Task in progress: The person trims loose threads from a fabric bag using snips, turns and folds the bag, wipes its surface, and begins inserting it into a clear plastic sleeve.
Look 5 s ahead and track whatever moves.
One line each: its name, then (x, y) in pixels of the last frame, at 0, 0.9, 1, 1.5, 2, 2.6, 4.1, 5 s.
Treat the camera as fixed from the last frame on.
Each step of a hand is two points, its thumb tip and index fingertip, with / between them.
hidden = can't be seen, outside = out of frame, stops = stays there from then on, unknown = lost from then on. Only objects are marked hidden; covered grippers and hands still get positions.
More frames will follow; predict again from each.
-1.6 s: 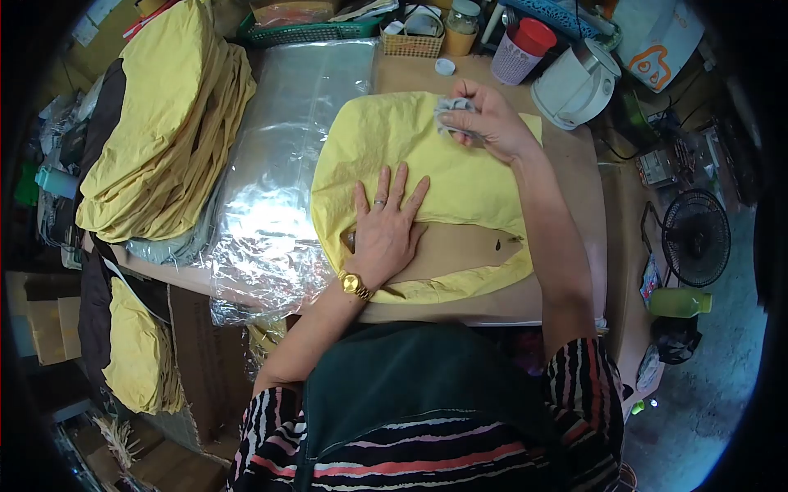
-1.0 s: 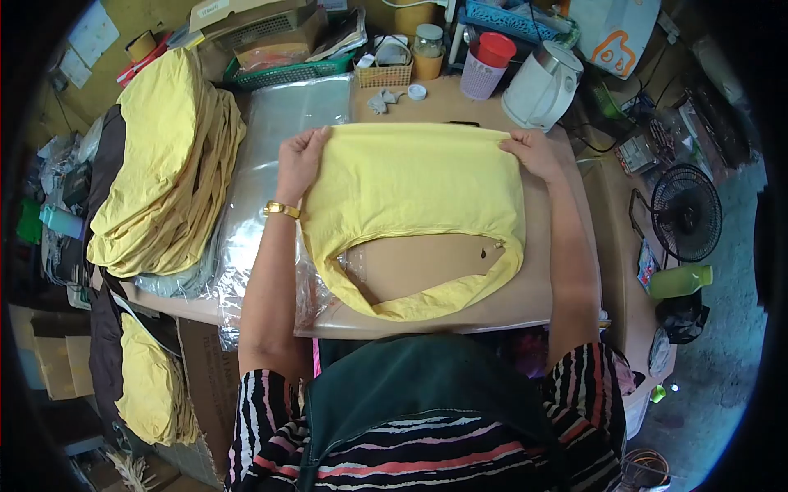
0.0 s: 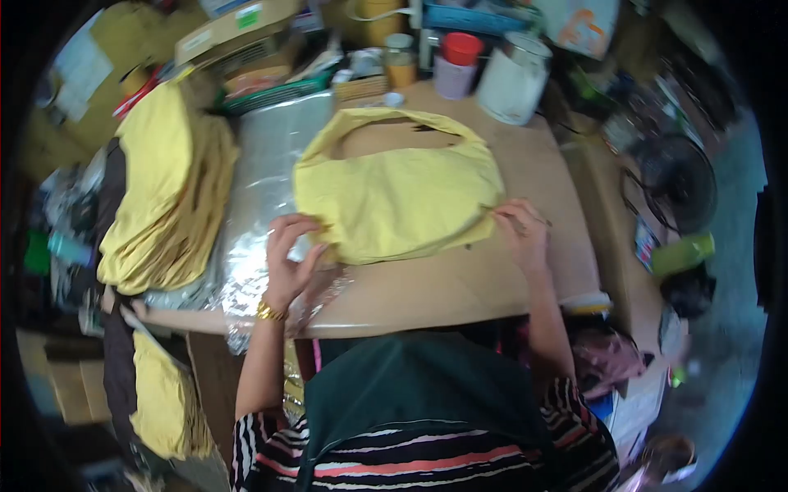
yellow fabric shoulder bag: (400, 199) (399, 211) (398, 215) (405, 224) (411, 240) (406, 227) (391, 230) (394, 242)
left hand: (323, 244)/(316, 227) (298, 220)/(298, 220) (294, 222)/(292, 218) (311, 251)/(312, 245) (328, 280)/(326, 278) (332, 261)/(328, 261) (363, 287)/(359, 292) (281, 233)/(283, 258)
right hand: (504, 216)/(503, 211) (498, 184)/(497, 186) (500, 179)/(497, 183) (493, 233)/(509, 226) (522, 215)/(522, 214) (517, 200)/(520, 200) (357, 190)/(364, 194) (503, 187)/(507, 208)

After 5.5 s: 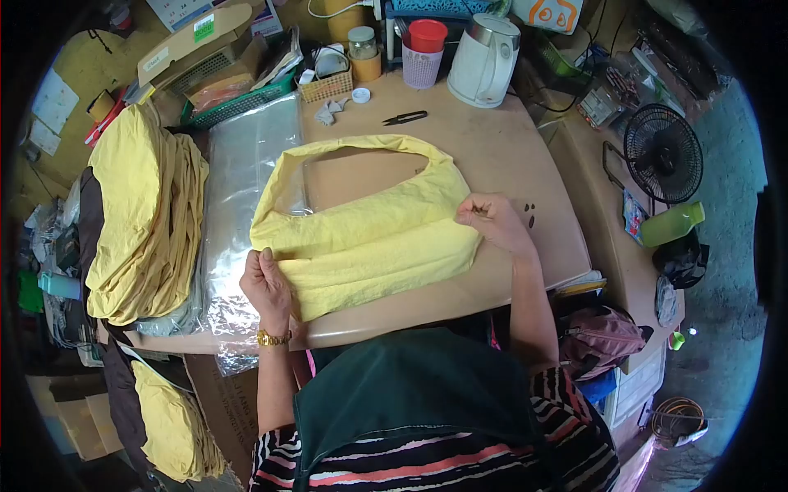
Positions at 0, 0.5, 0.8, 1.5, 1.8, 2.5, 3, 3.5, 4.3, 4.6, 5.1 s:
yellow fabric shoulder bag: (367, 244) (365, 237) (368, 232) (361, 243) (363, 233) (359, 226) (368, 236) (368, 230) (405, 224) (411, 218) (404, 214)
left hand: (264, 247)/(271, 270) (292, 302)/(268, 283) (292, 292)/(278, 281) (300, 279)/(298, 268) (290, 281)/(289, 278) (314, 278)/(331, 231) (308, 285)/(307, 284) (299, 282)/(299, 279) (357, 305)/(357, 304) (365, 300)/(368, 284) (358, 303)/(361, 291)
right hand: (474, 187)/(470, 203) (466, 262)/(471, 260) (468, 240)/(472, 232) (472, 242)/(477, 234) (478, 239)/(473, 241) (392, 222)/(401, 189) (464, 253)/(459, 235) (470, 256)/(468, 247) (499, 223)/(497, 210) (503, 214)/(502, 206) (472, 196)/(475, 171)

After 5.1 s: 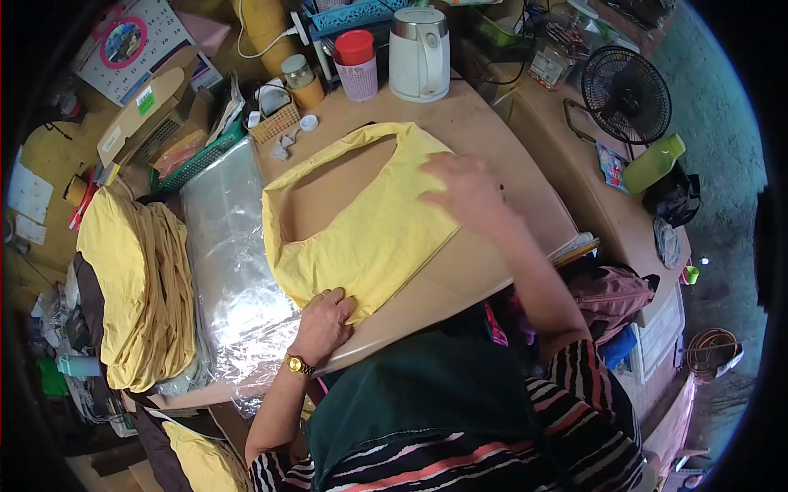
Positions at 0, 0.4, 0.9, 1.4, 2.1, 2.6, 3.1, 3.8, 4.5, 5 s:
yellow fabric shoulder bag: (367, 231) (365, 230) (366, 240) (374, 274) (367, 258) (370, 253) (373, 249) (363, 267) (370, 256) (373, 256)
left hand: (347, 326)/(347, 313) (384, 312)/(367, 269) (361, 283)/(329, 246) (280, 225)/(296, 216) (298, 239)/(307, 222) (421, 277)/(397, 230) (460, 204)/(456, 171) (312, 280)/(298, 248) (325, 325)/(321, 324) (337, 335)/(340, 319)
right hand: (428, 197)/(426, 171) (403, 218)/(399, 183) (406, 228)/(410, 188) (395, 174)/(376, 191) (453, 153)/(419, 157) (452, 202)/(460, 164) (418, 269)/(426, 221) (403, 275)/(391, 233) (315, 292)/(292, 265) (323, 299)/(294, 269)

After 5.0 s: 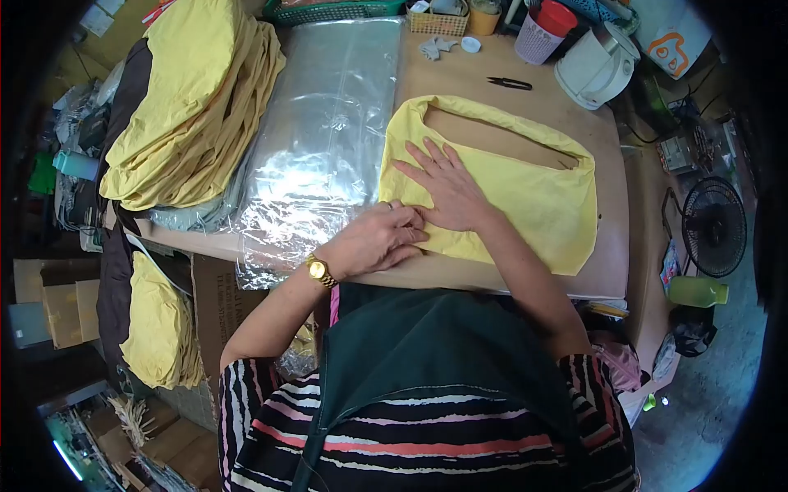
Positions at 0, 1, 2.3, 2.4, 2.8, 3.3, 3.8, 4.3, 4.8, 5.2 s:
yellow fabric shoulder bag: (492, 199) (469, 206) (454, 201) (454, 200) (454, 197) (456, 198) (462, 204) (462, 217) (462, 217) (469, 212)
small grey wiping cloth: (436, 47) (436, 47) (489, 149) (454, 164) (460, 173) (468, 173) (465, 176) (452, 188) (482, 191) (461, 51)
left hand: (412, 253)/(427, 239) (440, 194)/(432, 155) (476, 247)/(476, 195) (476, 247)/(475, 194) (474, 247)/(473, 195) (475, 248)/(476, 195) (467, 205)/(457, 165) (444, 224)/(448, 197) (444, 227)/(453, 195) (448, 192)/(447, 140)
right hand: (409, 208)/(398, 162) (520, 230)/(535, 206) (493, 150)/(487, 143) (468, 166)/(461, 161) (475, 180)/(465, 175) (473, 182)/(469, 174) (476, 183)/(468, 177) (475, 176)/(467, 173) (490, 184)/(486, 185) (508, 129)/(515, 100)

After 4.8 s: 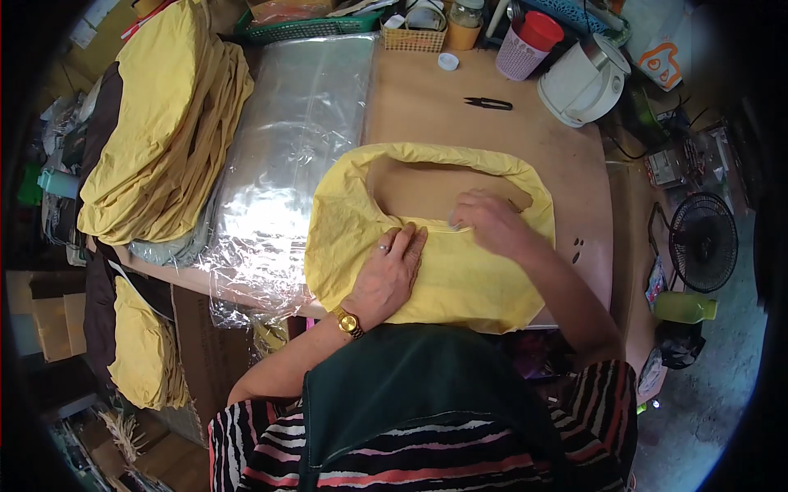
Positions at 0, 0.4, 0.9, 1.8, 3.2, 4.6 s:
yellow fabric shoulder bag: (431, 258) (436, 257) (438, 261) (449, 253) (482, 252) (469, 255)
small grey wiping cloth: (457, 221) (434, 70) stops
left hand: (414, 265)/(423, 232) (415, 233)/(413, 180) (330, 196)/(324, 190) (554, 222)/(528, 213) (482, 313)/(497, 263) (370, 286)/(372, 281)
right hand: (462, 219)/(458, 222) (482, 163)/(490, 131) (559, 221)/(563, 216) (484, 285)/(510, 241) (532, 252)/(557, 219) (387, 204)/(396, 173)

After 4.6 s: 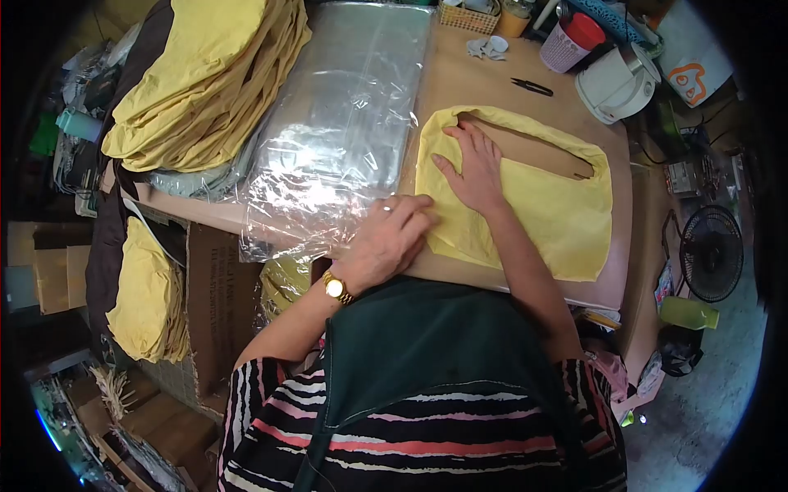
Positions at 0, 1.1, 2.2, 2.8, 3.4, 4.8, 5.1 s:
clear plastic sleeve: (339, 135) (345, 123) (336, 108) (320, 137) (199, 261) (326, 169) (372, 137)
left hand: (421, 226)/(424, 221) (314, 221)/(317, 178) (298, 183)/(287, 173) (217, 276)/(230, 287) (79, 398)/(77, 386) (412, 237)/(408, 189) (321, 119)/(306, 97)
right hand: (439, 156)/(450, 130) (541, 225)/(560, 197) (315, 260)/(299, 245) (280, 191)/(265, 166) (285, 196)/(268, 170) (410, 131)/(406, 126) (486, 134)/(488, 119)

